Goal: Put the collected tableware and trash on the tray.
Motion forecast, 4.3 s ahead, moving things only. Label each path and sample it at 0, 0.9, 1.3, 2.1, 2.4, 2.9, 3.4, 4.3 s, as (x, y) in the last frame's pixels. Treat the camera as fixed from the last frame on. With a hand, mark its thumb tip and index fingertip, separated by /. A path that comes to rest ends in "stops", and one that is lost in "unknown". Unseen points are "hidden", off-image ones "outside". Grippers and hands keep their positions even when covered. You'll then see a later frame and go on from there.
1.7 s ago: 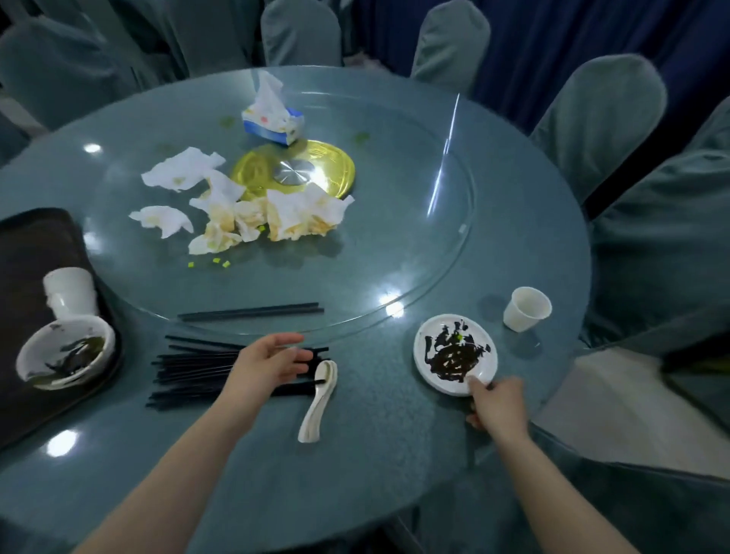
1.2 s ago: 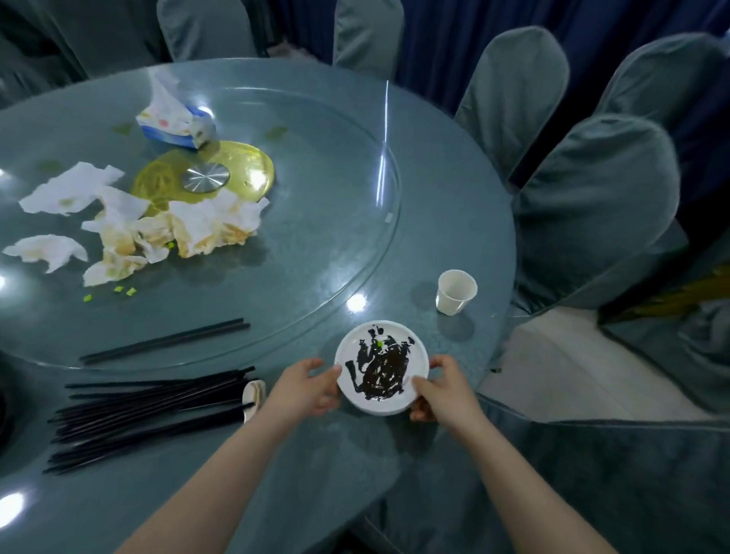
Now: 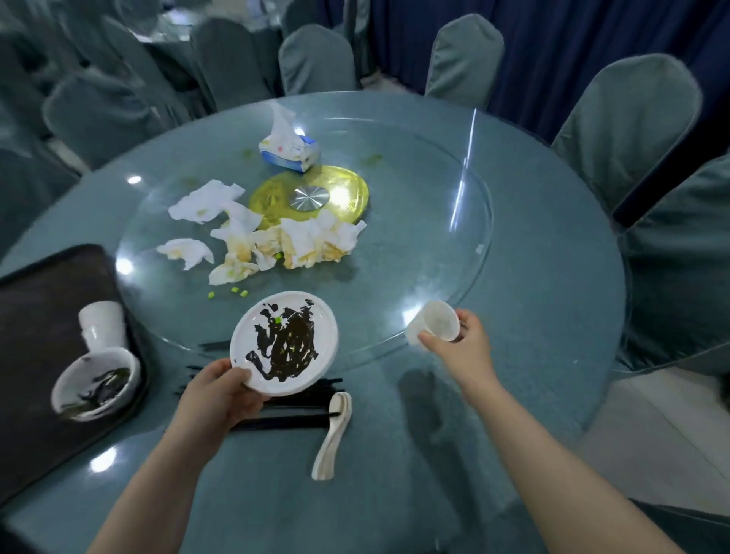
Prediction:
small white plate with dark sauce: (284, 343) outside (26, 365) stops
small white cup: (433, 323) (127, 322) (90, 302) (88, 296) (100, 310) (90, 316) stops
stack of white soup spoons: (333, 434) (333, 434) (333, 434) (333, 434) (333, 434) (333, 434) (333, 434) (368, 405)
left hand: (249, 373)/(254, 370) outside (3, 388)/(8, 387) outside outside (15, 410)/(5, 385) (220, 430)/(207, 386) (256, 438)/(251, 412)
right hand: (418, 334)/(446, 315) (122, 330)/(148, 301) (86, 308)/(109, 281) (90, 293)/(104, 292) (77, 302)/(123, 296) (135, 323)/(142, 319) (317, 366)/(312, 363) (371, 427)/(382, 406)

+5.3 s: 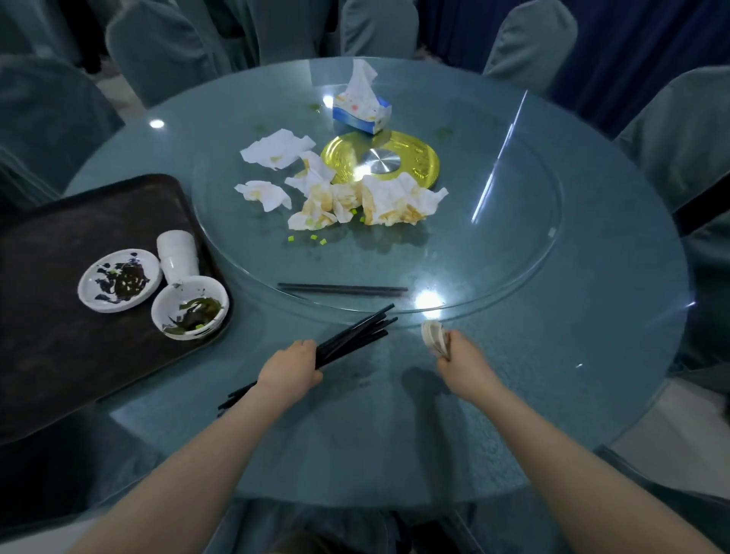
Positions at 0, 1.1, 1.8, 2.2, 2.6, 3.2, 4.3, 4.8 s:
bundle of black chopsticks: (310, 359) (72, 356) (77, 323) stops
stack of white soup spoons: (436, 339) (181, 283) (104, 323) (105, 338) (106, 352) stops
pair of black chopsticks: (342, 289) (342, 289) (342, 289) (342, 289) (342, 289) (342, 289) (320, 353) (245, 292)
left hand: (316, 366)/(307, 356) (66, 342)/(57, 349) (72, 333)/(54, 326) (45, 359)/(36, 344) (79, 350)/(77, 322) (143, 331)/(148, 303) (240, 378)/(247, 356) (223, 348)/(221, 334)
right hand: (441, 356)/(441, 346) (194, 289)/(190, 281) (114, 332)/(119, 323) (114, 344)/(120, 320) (175, 329)/(159, 316) (291, 334)/(321, 303) (323, 348)/(321, 343) (248, 304)/(246, 302)

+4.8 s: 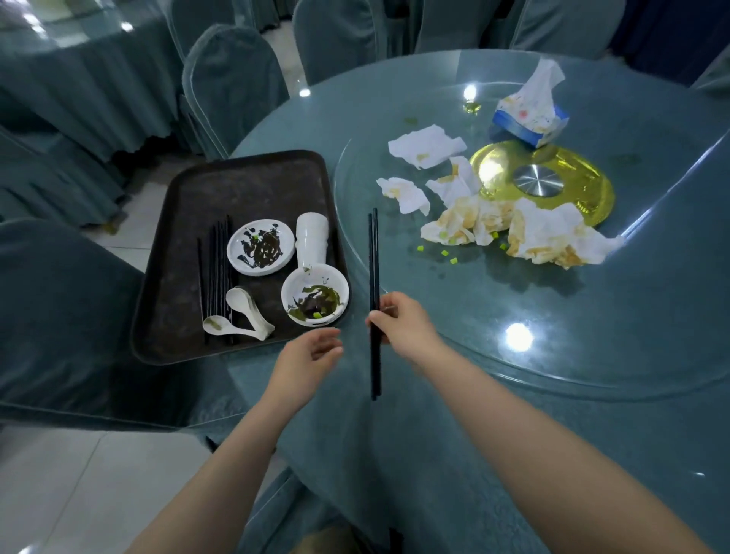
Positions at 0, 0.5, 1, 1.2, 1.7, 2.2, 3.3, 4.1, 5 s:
pair of black chopsticks: (374, 304) (257, 257) (205, 282) (214, 282) (215, 281) (215, 281) hidden hidden hidden
large crumpled stained napkin: (559, 235) (559, 235) (559, 235) (559, 235) (559, 235) (559, 235) (578, 220) (551, 252) (504, 241)
crumpled yellow-stained napkin: (468, 222) (468, 222) (468, 222) (468, 222) (468, 222) (468, 222) (468, 222) (535, 268) (481, 255)
white napkin with brown stain: (454, 183) (454, 183) (454, 183) (454, 183) (454, 183) (454, 183) (454, 183) (454, 183) (492, 231)
small crumpled white napkin: (404, 194) (404, 194) (404, 194) (404, 194) (404, 194) (404, 194) (434, 253) (459, 233) (407, 193)
flat white napkin: (427, 146) (427, 146) (427, 146) (427, 146) (427, 146) (427, 146) (427, 146) (427, 146) (417, 183)
left hand: (338, 350)/(338, 334) (251, 308)/(256, 312) (206, 306)/(200, 306) (212, 296)/(205, 297) (266, 290)/(270, 277) (414, 292)/(413, 276) (500, 266)/(460, 240) (466, 243)/(480, 236) (435, 215)/(425, 197)
right hand: (372, 314)/(371, 313) (266, 264)/(264, 259) (380, 282)/(375, 280) (397, 294)/(395, 292) (463, 333)/(464, 306) (582, 313)/(576, 300) (597, 226)/(584, 200) (556, 269)/(537, 254) (489, 244)/(490, 223)

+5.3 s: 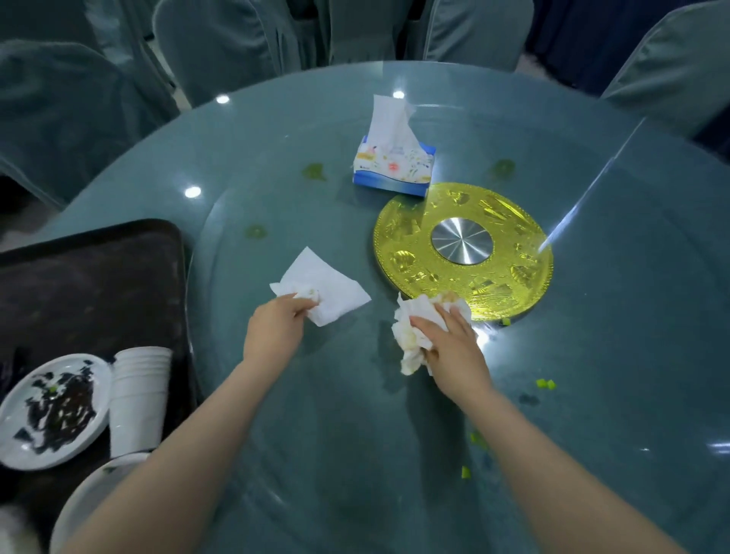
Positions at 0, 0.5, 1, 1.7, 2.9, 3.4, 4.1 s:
large crumpled stained napkin: (431, 326) (251, 310) (74, 329) (88, 342) stops
crumpled yellow-stained napkin: (411, 346) (233, 338) (38, 369) (24, 401) stops
white napkin with brown stain: (420, 315) (253, 283) (85, 289) (110, 311) stops
small crumpled white napkin: (303, 297) (78, 352) outside outside stops
flat white napkin: (322, 287) (81, 326) outside outside stops
green vegetable scraps: (544, 385) (544, 385) (544, 385) (544, 385) (544, 385) (441, 404) (454, 426)
left hand: (296, 308)/(317, 302) (68, 380)/(88, 350) outside (57, 472)/(40, 416) (387, 536)/(358, 417) (388, 535)/(357, 416) (420, 543)/(375, 426)
right hand: (429, 344)/(412, 316) (236, 334)/(219, 300) outside/(37, 295) (337, 455)/(326, 419) (483, 351)/(492, 316) (461, 445)/(476, 401) (481, 484)/(494, 481)

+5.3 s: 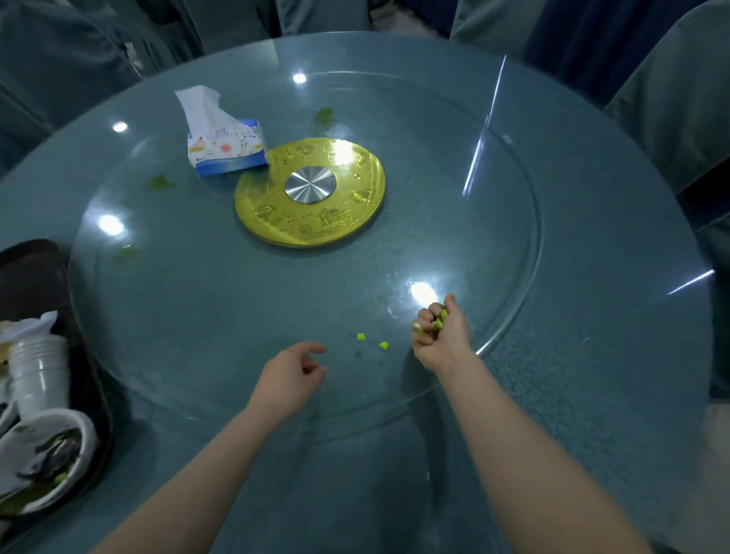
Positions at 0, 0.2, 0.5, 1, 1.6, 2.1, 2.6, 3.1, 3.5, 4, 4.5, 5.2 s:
green vegetable scraps: (433, 323) (436, 320) (432, 324) (426, 331) (419, 339) (201, 355) (56, 449) stops
left hand: (319, 368)/(323, 352) (349, 352)/(352, 339) (376, 335)/(352, 329) (328, 356)/(342, 353) (332, 362)/(331, 382) (7, 461)/(5, 468) outside outside (27, 490)/(28, 458) (85, 465)/(97, 430) (180, 426)/(185, 406) (239, 445)/(214, 395)
right hand: (444, 293)/(439, 317) (445, 288)/(434, 306) (420, 299)/(436, 325) (372, 336)/(398, 333) (411, 330)/(408, 337) (165, 334)/(154, 353) (29, 416)/(24, 416) (232, 395)/(242, 345) (309, 382)/(312, 340) (321, 390)/(367, 327) (356, 406)/(418, 341) (360, 407)/(372, 361)

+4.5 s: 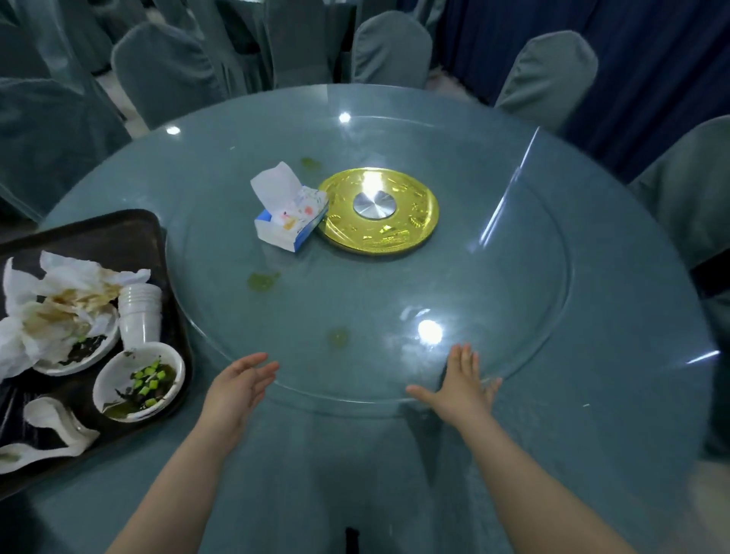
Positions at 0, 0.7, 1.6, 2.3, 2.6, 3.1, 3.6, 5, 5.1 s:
clean white tissue: (277, 187) (277, 187) (277, 187) (277, 187) (277, 187) (316, 192) (269, 197) (291, 167) (294, 169)
left hand: (266, 371)/(270, 357) (301, 403)/(285, 357) (373, 426)/(378, 383) (309, 369)/(269, 319) (309, 370)/(272, 320) (313, 371)/(275, 320) stops
right hand: (404, 387)/(460, 344) (407, 388)/(421, 353) (424, 399)/(426, 369) (403, 294)/(413, 297) (351, 261)/(360, 250) (334, 220)/(327, 229) (286, 270)/(281, 256) (345, 188)/(342, 169) (361, 196)/(351, 185)

